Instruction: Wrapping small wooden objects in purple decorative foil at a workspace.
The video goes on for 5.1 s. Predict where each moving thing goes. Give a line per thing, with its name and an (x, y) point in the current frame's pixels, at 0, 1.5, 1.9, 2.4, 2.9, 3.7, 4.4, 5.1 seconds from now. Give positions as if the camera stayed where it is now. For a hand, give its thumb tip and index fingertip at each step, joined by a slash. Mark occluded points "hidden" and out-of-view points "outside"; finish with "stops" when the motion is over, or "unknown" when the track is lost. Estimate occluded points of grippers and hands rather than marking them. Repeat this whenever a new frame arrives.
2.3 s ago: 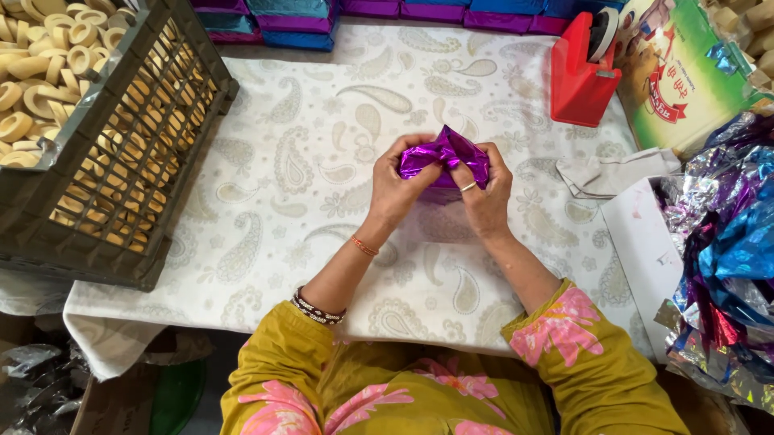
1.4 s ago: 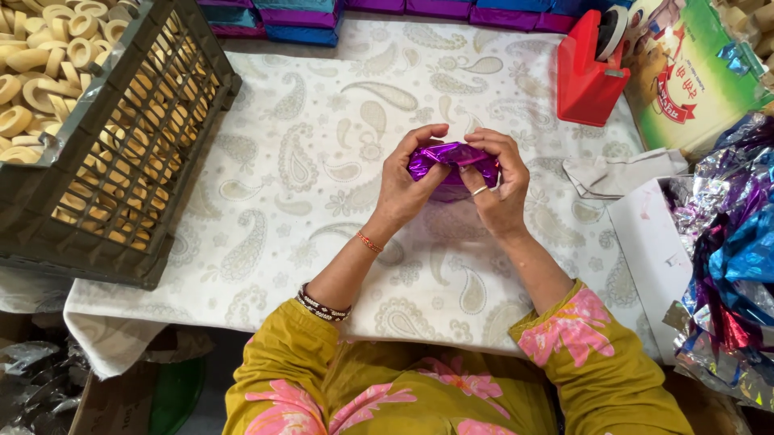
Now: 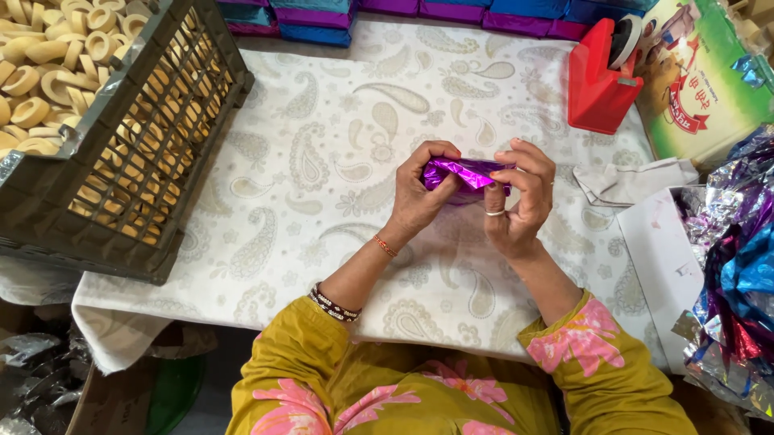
right hand: (485, 179)/(497, 175) (463, 184)/(478, 166) (466, 184)/(478, 165) (470, 177)/(476, 160) (479, 173)/(476, 155) (475, 177)/(479, 160) (486, 167)/(490, 161) (493, 178)/(487, 170)

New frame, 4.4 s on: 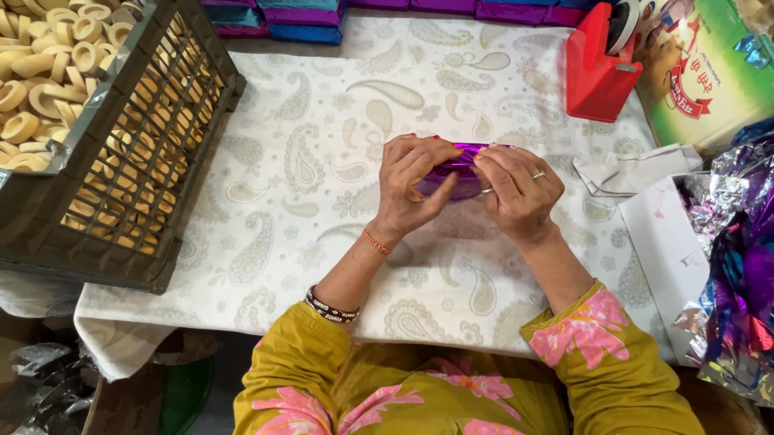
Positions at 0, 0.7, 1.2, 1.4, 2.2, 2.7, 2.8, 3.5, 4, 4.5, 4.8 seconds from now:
left hand: (454, 174)/(455, 154) (454, 171)/(454, 161) (447, 169)/(455, 159) (449, 163)/(452, 151) (443, 163)/(452, 142) (439, 160)/(451, 147) (438, 159)/(450, 148) (433, 164)/(446, 152) stops
right hand: (477, 162)/(480, 156) (484, 173)/(478, 165) (486, 171)/(487, 150) (506, 154)/(532, 128) (477, 160)/(476, 143) (548, 129)/(545, 116) (550, 126)/(542, 120) (578, 77)/(580, 79) (624, 52)/(631, 61) (622, 65)/(628, 65) (627, 60)/(635, 57)

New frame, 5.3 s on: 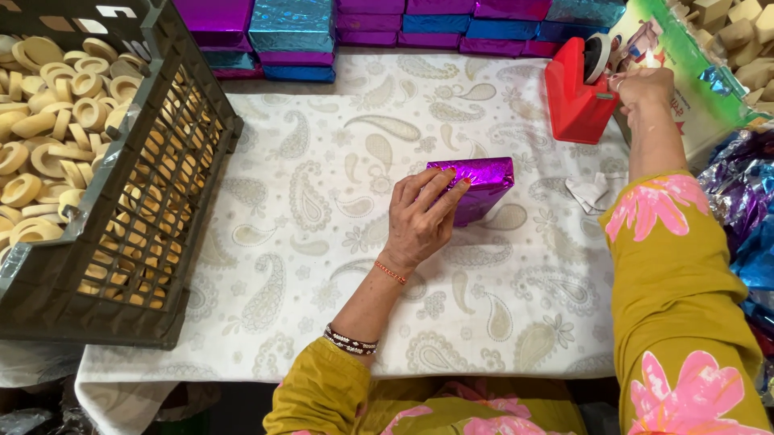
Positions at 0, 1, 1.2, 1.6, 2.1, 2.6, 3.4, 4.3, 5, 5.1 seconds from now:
piece of clear tape: hidden hidden hidden (556, 133) (484, 183) (477, 186) (484, 194) hidden hidden hidden
left hand: (454, 196)/(467, 180) (453, 195)/(465, 182) (453, 197)/(464, 182) (458, 191)/(470, 176) (457, 199)/(472, 181) (463, 198)/(463, 193) (467, 203)/(481, 184) (466, 201)/(476, 175) (478, 207)/(437, 152) (478, 218)/(437, 152)
right hand: (614, 82)/(617, 78) (601, 104)/(610, 103) (598, 111)/(611, 110) (563, 117)/(574, 114) (488, 181)/(500, 179) (484, 182)/(496, 180) (487, 194)/(500, 194) (490, 192)/(509, 189) (506, 190)/(508, 186) (508, 189)/(508, 183)

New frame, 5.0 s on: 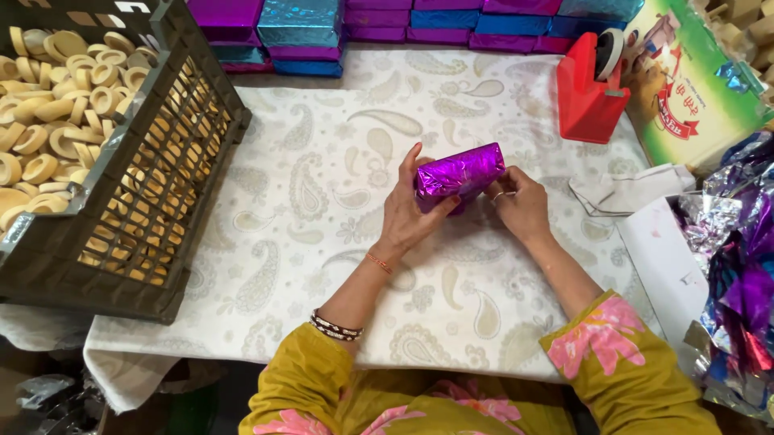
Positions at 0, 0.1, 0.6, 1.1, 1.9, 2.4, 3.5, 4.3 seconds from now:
purple foil-wrapped box: (460, 176) (460, 181) (436, 165) (426, 160) (436, 151) (471, 162) (471, 184) (468, 205)
left hand: (455, 198)/(415, 143) (456, 209)/(417, 144) (443, 195)/(427, 168) (393, 160)/(405, 155) (419, 179)/(413, 163) (399, 169)/(419, 164) (452, 212)/(442, 179) (429, 185)/(426, 184)
right hand: (490, 184)/(493, 181) (492, 184)/(492, 178) (496, 181)/(496, 180) (493, 200)/(483, 185) (463, 198)/(455, 189) (518, 165)/(520, 146) (483, 205)/(495, 165) (469, 216)/(493, 179)

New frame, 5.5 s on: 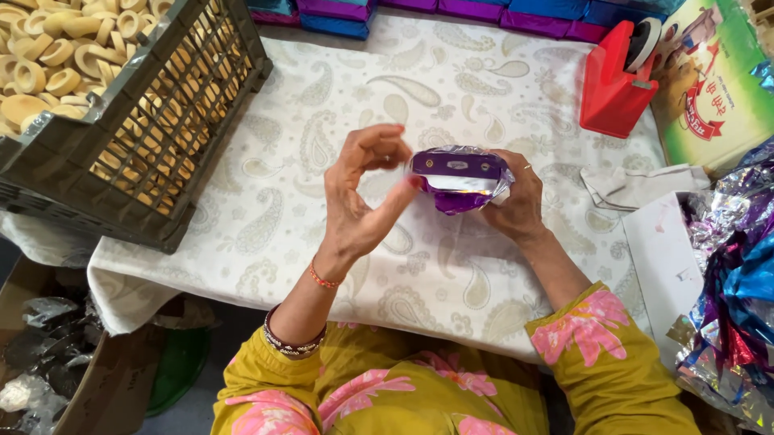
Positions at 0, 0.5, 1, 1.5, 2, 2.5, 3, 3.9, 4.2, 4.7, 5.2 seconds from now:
purple foil-wrapped box: (460, 176) (472, 158) (475, 166) (479, 180) (473, 169) (474, 175) (471, 178) (473, 176) (476, 170) stops
left hand: (408, 171)/(399, 137) (461, 185)/(440, 106) (468, 174)/(445, 128) (469, 177)/(460, 151) (462, 165)/(457, 145) (461, 172)/(456, 149) (460, 171)/(455, 148) (472, 182)/(446, 134) (466, 174)/(453, 141) (470, 174)/(455, 146) (465, 169)/(451, 142)
right hand: (460, 191)/(488, 153) (469, 184)/(497, 147) (477, 182)/(499, 152) (487, 173)/(498, 166) (493, 180)/(509, 144) (472, 196)/(492, 170) (465, 191)/(481, 176) (468, 190)/(487, 167) (506, 176)/(541, 154) (523, 164)/(531, 161) (499, 180)/(547, 135)

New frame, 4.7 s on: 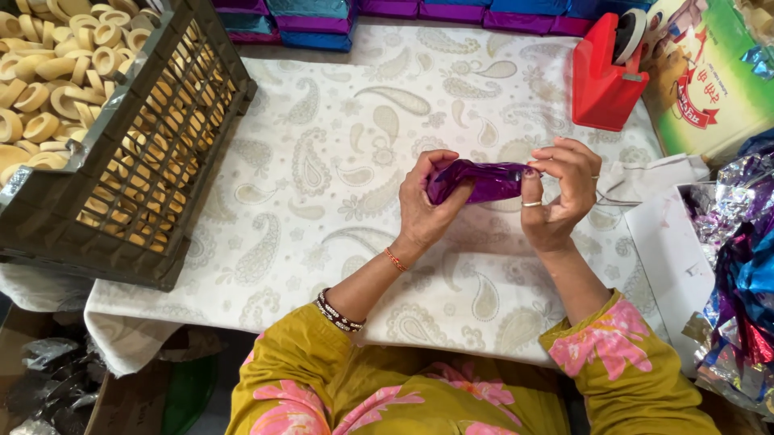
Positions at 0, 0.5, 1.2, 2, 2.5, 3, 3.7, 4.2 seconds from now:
left hand: (471, 183)/(454, 156) (465, 178)/(449, 152) (467, 190)/(431, 154) (456, 190)/(443, 188) (465, 191)/(446, 180) (450, 185)/(437, 172) (461, 180)/(450, 173) (469, 188)/(453, 170)
right hand: (525, 170)/(533, 167) (502, 188)/(546, 139) (486, 180)/(497, 170) stops

